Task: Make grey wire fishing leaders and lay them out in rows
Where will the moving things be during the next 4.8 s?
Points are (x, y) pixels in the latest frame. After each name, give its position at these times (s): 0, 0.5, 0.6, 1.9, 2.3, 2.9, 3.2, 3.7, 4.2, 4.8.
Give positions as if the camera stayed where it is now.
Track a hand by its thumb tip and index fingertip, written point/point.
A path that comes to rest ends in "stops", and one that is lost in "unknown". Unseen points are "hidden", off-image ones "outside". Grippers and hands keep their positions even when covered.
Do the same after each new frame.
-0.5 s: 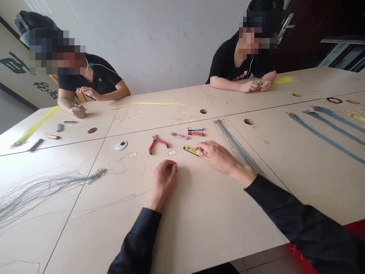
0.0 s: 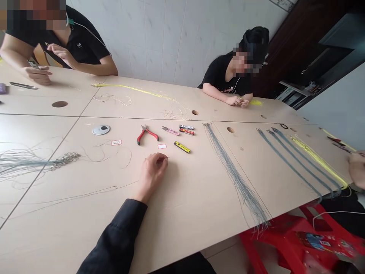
yellow and black lighter: (182, 147) (182, 147) (182, 147) (186, 153) (185, 153) (185, 154) (184, 155) (183, 156) (184, 155) (182, 157)
left hand: (166, 159)/(166, 162) (165, 157)/(165, 160) (165, 158)/(165, 161) (172, 154)/(171, 158) (173, 156)/(173, 159) (173, 156)/(172, 160) (174, 157)/(174, 159) (175, 157)/(176, 154) (173, 155)/(173, 158) (172, 157)/(172, 159)

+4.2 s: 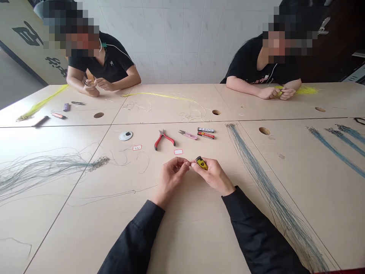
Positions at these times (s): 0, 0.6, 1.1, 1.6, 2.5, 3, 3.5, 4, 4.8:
yellow and black lighter: (201, 163) (199, 165) (196, 167) (199, 163) (195, 166) (196, 163) (201, 164) outside hidden
grey wire leader: (148, 188) (149, 188) (149, 188) (149, 188) (150, 188) (149, 188) (145, 188) (222, 171) (256, 125)
left hand: (189, 163)/(189, 166) (188, 165)/(188, 167) (188, 168)/(188, 169) (186, 170)/(186, 169) (190, 166)/(190, 169) (186, 170)/(186, 171) (179, 157)/(177, 158) (168, 153)/(167, 156) (166, 154)/(166, 148)
right hand: (192, 164)/(192, 169) (191, 166)/(197, 172) (195, 158)/(202, 175) (197, 155)/(201, 172) (194, 160)/(202, 174) (195, 157)/(196, 170) (191, 166)/(190, 172) outside outside

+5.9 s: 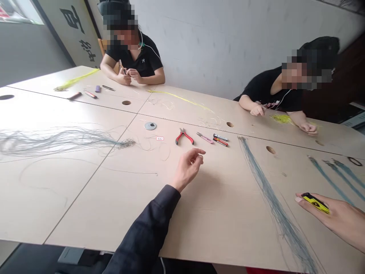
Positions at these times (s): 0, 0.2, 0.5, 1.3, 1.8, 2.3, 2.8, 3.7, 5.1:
yellow and black lighter: (294, 191) (280, 195) (229, 183) (215, 158) (214, 160) (213, 162) (216, 160) stops
grey wire leader: (71, 162) (71, 162) (71, 162) (127, 154) (132, 153) (129, 155) (129, 155) (125, 156) (129, 156)
left hand: (201, 156)/(205, 153) (175, 163)/(180, 163) (152, 173)/(154, 174) (203, 154)/(198, 161) (206, 154)/(202, 157) (206, 153)/(203, 153) (210, 161)/(208, 162) (207, 158)/(204, 162) (209, 159)/(205, 161)

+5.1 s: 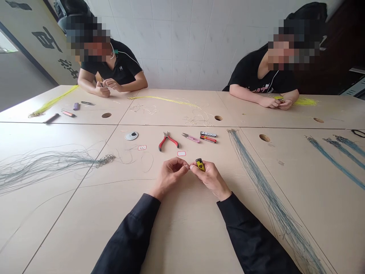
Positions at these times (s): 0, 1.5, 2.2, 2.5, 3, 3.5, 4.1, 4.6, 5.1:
yellow and black lighter: (200, 165) (195, 168) (196, 166) (202, 165) outside hidden outside (340, 141) (346, 189)
grey wire leader: (77, 189) (76, 187) (80, 187) (97, 185) (227, 177) (257, 178) (246, 114) (225, 153) (227, 166)
left hand: (191, 165)/(188, 168) (191, 166)/(188, 170) (188, 164)/(186, 167) (177, 156)/(176, 159) (167, 155)/(167, 157) (171, 155)/(171, 156) stops
right hand: (190, 165)/(192, 171) (194, 160)/(199, 176) (187, 166)/(185, 168) (193, 166)/(191, 173) (345, 205)/(334, 213) unknown

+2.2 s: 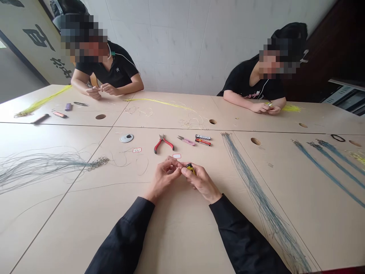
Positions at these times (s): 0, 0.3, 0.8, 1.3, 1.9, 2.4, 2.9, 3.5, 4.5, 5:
yellow and black lighter: (191, 169) (197, 168) (349, 208) hidden outside (318, 146) (325, 189) (302, 197) (226, 225) (226, 224)
grey wire leader: (71, 191) (89, 189) (220, 180) (247, 180) (237, 120) (218, 156) (220, 169) (222, 171) hidden hidden
left hand: (183, 167)/(181, 170) (173, 159)/(171, 162) (162, 158)/(162, 160) (166, 158)/(166, 160) (165, 157)/(166, 159) (165, 157)/(166, 159) (166, 158)/(166, 159) (166, 158)/(167, 160) (89, 173)/(93, 168) (93, 170)/(100, 168)
right hand: (182, 169)/(180, 171) (188, 169)/(186, 176) (323, 203)/(315, 211) outside outside/(345, 56) (292, 152)/(294, 156) (297, 190)/(297, 198) (287, 202)/(287, 197) (215, 223)/(214, 216) unknown

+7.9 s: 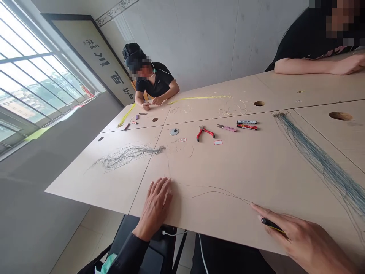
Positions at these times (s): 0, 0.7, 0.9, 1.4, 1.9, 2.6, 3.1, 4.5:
yellow and black lighter: (273, 226) (217, 200) (196, 190) (199, 183) (200, 179) (197, 174) (218, 169) (242, 157)
grey wire leader: (208, 188) (176, 190) (164, 189) (161, 178) (164, 178) (167, 176) (182, 173) (184, 169)
left hand: (171, 193)/(172, 178) (142, 193)/(140, 183) (129, 187)/(127, 181) (167, 191)/(173, 182) (153, 184)/(156, 180) (155, 182)/(159, 178) (155, 182)/(158, 177) (227, 157)/(229, 161)
right hand: (268, 222)/(250, 205) (219, 201)/(207, 191) (199, 191)/(191, 188) (198, 183)/(194, 182) (201, 179)/(198, 178) (198, 176)/(198, 175) (219, 170)/(221, 172) (235, 157)/(234, 159)

